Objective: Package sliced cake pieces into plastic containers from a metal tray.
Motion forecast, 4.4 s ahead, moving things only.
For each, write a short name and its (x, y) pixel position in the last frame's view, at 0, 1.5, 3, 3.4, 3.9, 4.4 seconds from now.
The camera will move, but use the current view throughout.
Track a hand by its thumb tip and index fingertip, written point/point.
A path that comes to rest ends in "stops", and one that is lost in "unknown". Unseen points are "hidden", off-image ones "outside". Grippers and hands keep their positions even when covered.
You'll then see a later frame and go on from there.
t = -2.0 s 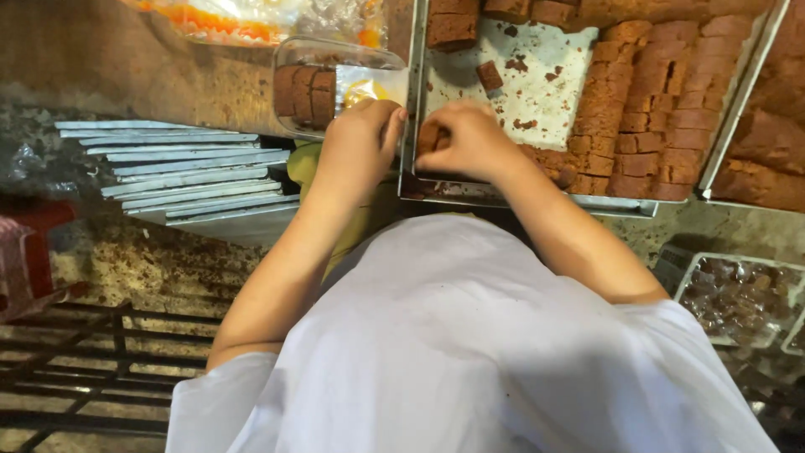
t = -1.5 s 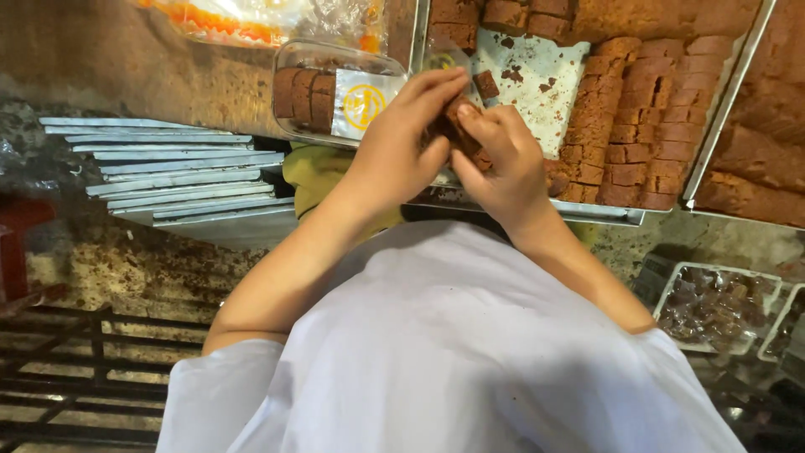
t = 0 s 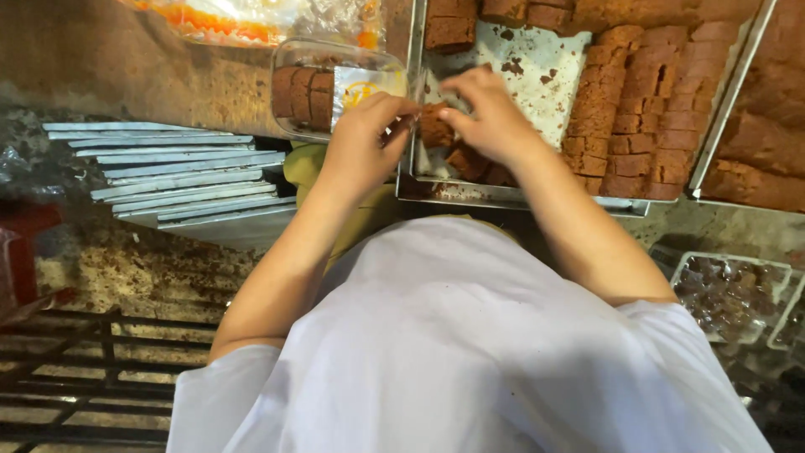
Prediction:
brown cake slice: hidden hidden (492, 114) (479, 135) hidden hidden
brown cake slice: hidden (449, 139) (449, 139) (449, 139) (449, 139) (482, 96)
clear wrapper with yellow logo: hidden hidden (372, 92) (442, 77) hidden hidden
clear wrapper with yellow logo: hidden hidden hidden (369, 109) (372, 94) (383, 98)
left hand: (407, 128)/(419, 116) (408, 123)/(404, 120) (395, 121)/(400, 115) (451, 146)/(477, 93) (381, 135)/(398, 121) (409, 133)/(428, 106)
right hand: (441, 111)/(442, 88) (481, 98)/(469, 64) (493, 136)/(491, 107) (468, 150)/(471, 120) (792, 38)/(804, 34) (483, 113)/(511, 84)

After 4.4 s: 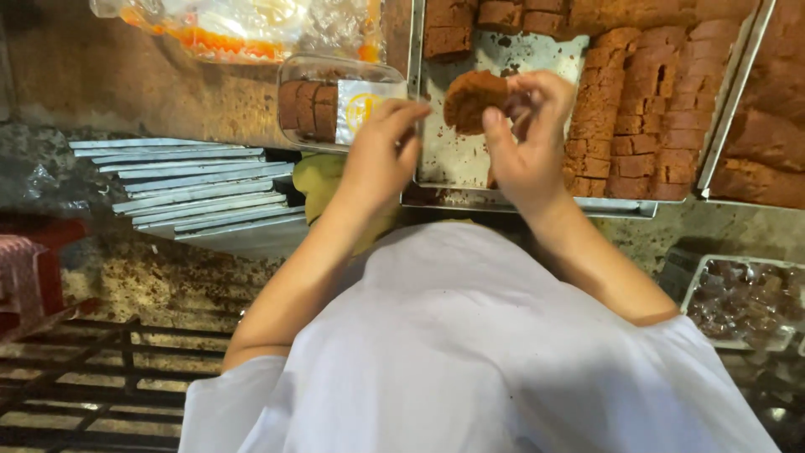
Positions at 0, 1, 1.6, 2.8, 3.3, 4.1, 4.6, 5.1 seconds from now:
brown cake slice: (503, 170) (505, 172) (487, 153) hidden hidden hidden hidden hidden
brown cake slice: hidden hidden hidden (494, 120) (495, 178) hidden hidden hidden
brown cake slice: hidden hidden hidden hidden hidden (543, 107) (500, 122) hidden
clear wrapper with yellow logo: hidden (373, 107) (455, 84) hidden hidden hidden hidden hidden
clear wrapper with yellow logo: hidden hidden (373, 117) (402, 110) (530, 152) hidden hidden hidden
clear wrapper with yellow logo: hidden hidden hidden hidden (366, 112) (489, 121) (499, 114) hidden
left hand: (410, 139)/(427, 113) (406, 140)/(403, 135) (457, 146)/(485, 97) (410, 137)/(424, 114) (476, 180)/(500, 163) (472, 138)/(481, 127) (487, 160)/(523, 141) (383, 142)/(397, 123)
right hand: (480, 117)/(504, 88) (503, 177)/(481, 146) (476, 155)/(474, 142) (480, 141)/(501, 113) (536, 124)/(540, 90) (547, 130)/(584, 95) (500, 157)/(522, 90) (687, 56)/outside

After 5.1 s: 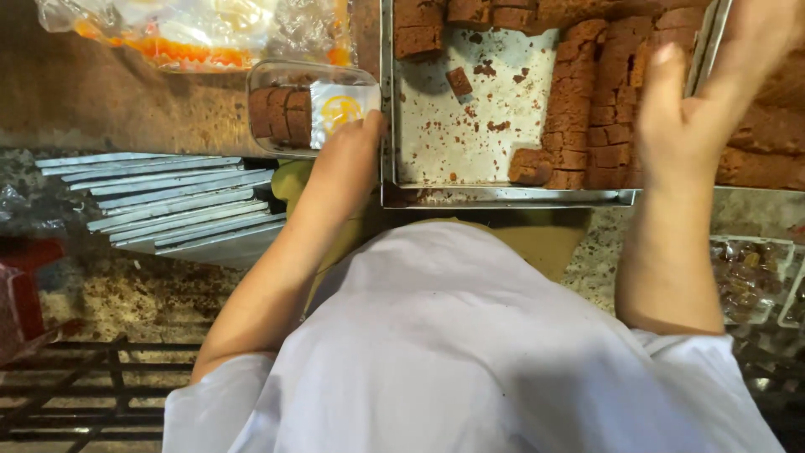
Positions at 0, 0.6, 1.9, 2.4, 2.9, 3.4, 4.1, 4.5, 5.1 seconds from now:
brown cake slice: hidden hidden (522, 136) (441, 129) hidden hidden hidden hidden hidden
brown cake slice: hidden hidden hidden hidden hidden hidden hidden (417, 24) (419, 41)
clear wrapper with yellow logo: (343, 113) (403, 100) hidden hidden hidden hidden hidden hidden hidden
clear wrapper with yellow logo: hidden (345, 119) (353, 116) (383, 87) hidden hidden hidden hidden hidden
clear wrapper with yellow logo: hidden hidden hidden (344, 120) (348, 111) (360, 115) (427, 74) hidden hidden
clear wrapper with yellow logo: hidden hidden hidden hidden hidden hidden (343, 124) (342, 118) (347, 106)
left hand: (362, 148)/(375, 129) (423, 153)/(427, 143) (362, 124)/(367, 123) (426, 139)/(441, 86) (359, 157)/(379, 140) (366, 151)/(399, 120) (451, 147)/(468, 104) (375, 142)/(384, 123) (364, 132)/(382, 104)
right hand: (654, 53)/outside (515, 170)/(520, 153) (532, 152)/(523, 130) (442, 146)/(442, 96) (492, 21)/outside (432, 115)/(453, 72) (445, 136)/(453, 112) (538, 22)/outside (427, 59)/(434, 30)

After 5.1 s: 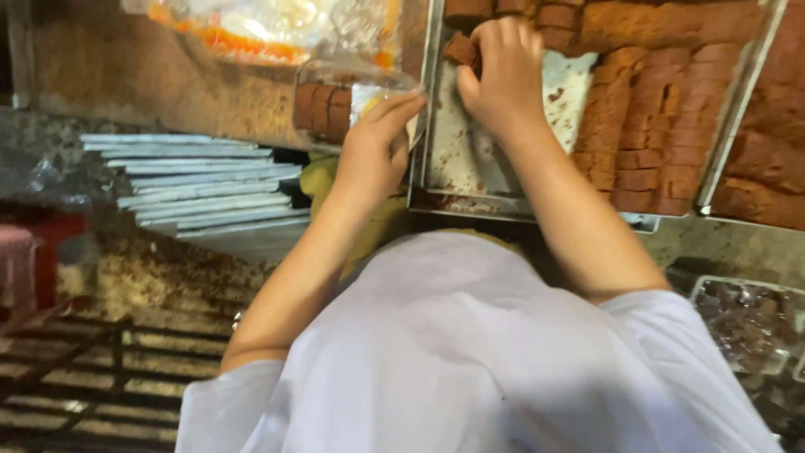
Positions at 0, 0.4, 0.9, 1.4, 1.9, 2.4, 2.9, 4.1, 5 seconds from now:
brown cake slice: (462, 50) (472, 134) (508, 151) hidden hidden hidden hidden hidden hidden
brown cake slice: hidden hidden hidden (492, 64) (460, 117) (454, 131) hidden hidden hidden
clear wrapper with yellow logo: (392, 101) (433, 60) (512, 135) hidden hidden hidden hidden hidden hidden
clear wrapper with yellow logo: hidden hidden (384, 114) (386, 113) (404, 93) (437, 80) hidden hidden hidden
clear wrapper with yellow logo: hidden hidden hidden hidden hidden hidden hidden (382, 114) (421, 84)
left hand: (401, 131)/(422, 105) (437, 134)/(462, 89) (466, 163)/(492, 139) (411, 140)/(414, 142) (430, 135)/(450, 86) (440, 146)/(462, 97) (412, 152)/(422, 132) (410, 145)/(410, 139) (428, 144)/(454, 111)
right hand: (467, 68)/(478, 41) (461, 136)/(461, 119) (530, 113)/(508, 82) (500, 83)/(507, 61) (466, 144)/(466, 126) (477, 153)/(463, 116) (592, 71)/(614, 33) unknown

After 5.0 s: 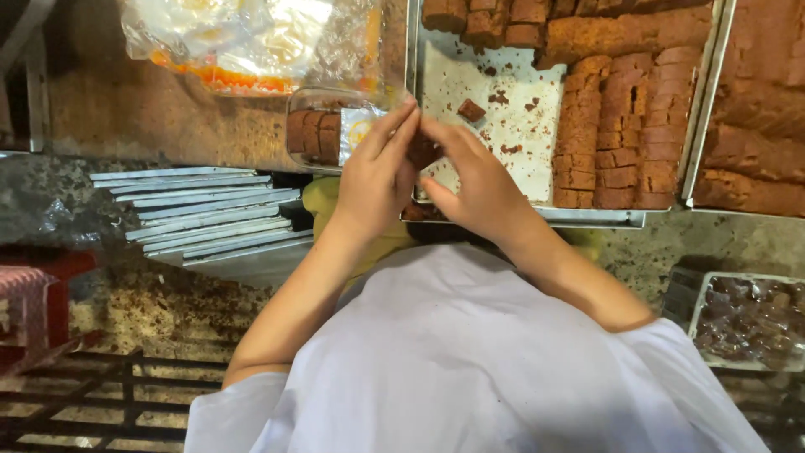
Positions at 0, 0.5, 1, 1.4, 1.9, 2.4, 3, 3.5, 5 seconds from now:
brown cake slice: hidden hidden hidden hidden (470, 97) (470, 84) (470, 84) (440, 101) hidden
row of cake slices: hidden hidden outside outside (429, 171) stops
brown cake slice: hidden hidden hidden hidden (432, 131) (447, 147) hidden hidden hidden
brown cake slice: hidden hidden hidden hidden hidden hidden (441, 130) hidden (446, 95)
clear wrapper with yellow logo: hidden (370, 146) (373, 127) (389, 143) (411, 164) (402, 92) hidden hidden hidden
clear wrapper with yellow logo: hidden hidden hidden (365, 136) (365, 136) (365, 136) (366, 133) (402, 137) hidden
left hand: (409, 155)/(428, 122) (404, 177)/(414, 159) (405, 158)/(404, 155) (456, 190)/(457, 185) (423, 186)/(434, 174) (428, 162)/(441, 120) (385, 163)/(393, 148) (404, 146)/(415, 123) (383, 152)/(390, 148)
right hand: (425, 168)/(427, 129) (613, 143)/(699, 96) outside outside (464, 96)/(463, 84) (441, 167)/(442, 125) (511, 55)/(512, 23) (439, 125)/(469, 96) (450, 93)/(451, 81)

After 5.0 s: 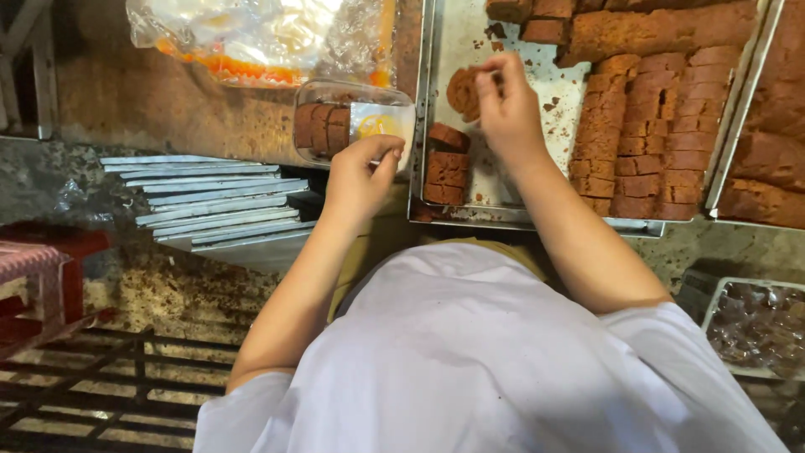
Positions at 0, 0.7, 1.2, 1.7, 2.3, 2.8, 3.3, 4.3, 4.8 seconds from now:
brown cake slice: (467, 93) (468, 149) hidden hidden hidden hidden hidden hidden hidden
brown cake slice: (449, 136) (450, 144) (450, 150) (470, 131) hidden hidden hidden hidden hidden
brown cake slice: hidden hidden hidden hidden (450, 159) (493, 97) (473, 131) hidden hidden
brown cake slice: hidden hidden hidden hidden (450, 174) (450, 174) (453, 167) (457, 151) hidden
clear wrapper with yellow logo: (381, 128) (453, 129) hidden hidden hidden hidden hidden hidden hidden
clear wrapper with yellow logo: hidden (380, 136) (379, 131) (408, 130) hidden hidden hidden hidden hidden
clear wrapper with yellow logo: hidden hidden hidden hidden (380, 129) (387, 127) (451, 106) hidden hidden
clear wrapper with yellow logo: hidden hidden hidden hidden hidden hidden (376, 137) (408, 128) (461, 144)
left hand: (397, 152)/(405, 148) (452, 177)/(479, 143) (409, 155)/(402, 155) (436, 155)/(458, 113) (421, 160)/(426, 137) (412, 152)/(425, 135) (466, 172)/(482, 132) (439, 165)/(462, 118) (465, 172)/(504, 136)
right hand: (471, 93)/(472, 80) (471, 153)/(462, 111) (487, 143)/(439, 133) (464, 145)/(483, 124) (618, 48)/(678, 1) (499, 115)/(509, 91) (478, 156)/(482, 102) (464, 164)/(473, 144) (474, 159)/(474, 152)

